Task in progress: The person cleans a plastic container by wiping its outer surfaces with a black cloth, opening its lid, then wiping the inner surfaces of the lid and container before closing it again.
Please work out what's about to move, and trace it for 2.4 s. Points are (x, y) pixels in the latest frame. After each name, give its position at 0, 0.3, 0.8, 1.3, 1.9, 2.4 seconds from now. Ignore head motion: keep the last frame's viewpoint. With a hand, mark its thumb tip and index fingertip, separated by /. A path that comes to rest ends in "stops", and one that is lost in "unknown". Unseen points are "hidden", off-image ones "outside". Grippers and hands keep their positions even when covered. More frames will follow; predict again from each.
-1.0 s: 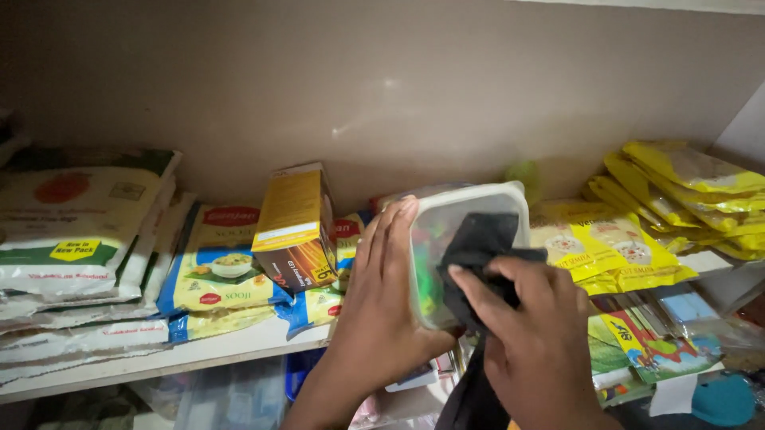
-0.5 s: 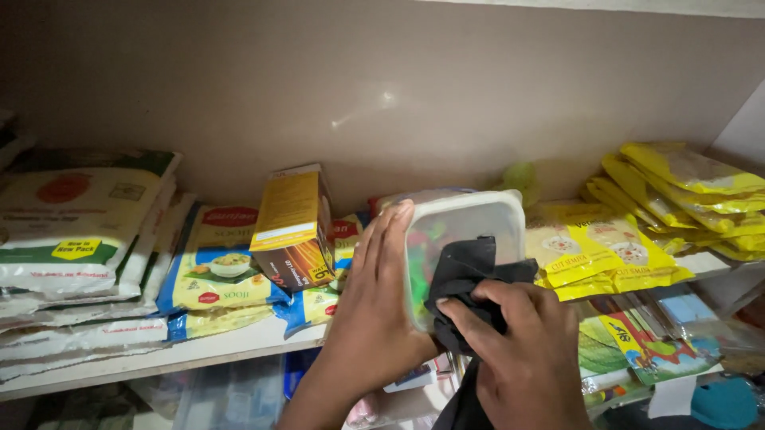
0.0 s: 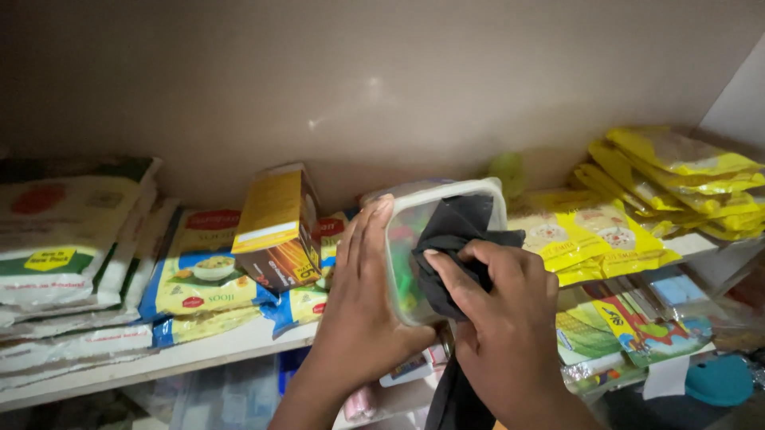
translucent plastic container with lid: (442, 251) (445, 248) (450, 269) (462, 298) (458, 291) (461, 292)
black cloth: (459, 257) (456, 259) (457, 288) (459, 334) (456, 330) (447, 329)
left hand: (429, 325)/(382, 202) (432, 320)/(387, 200) (424, 329)/(394, 229) (425, 344)/(415, 276) (413, 341)/(416, 272) (425, 327)/(413, 268)
right hand: (467, 318)/(431, 254) (469, 316)/(431, 255) (469, 343)/(436, 280) (470, 367)/(454, 315) (460, 360)/(441, 316) (447, 347)/(434, 309)

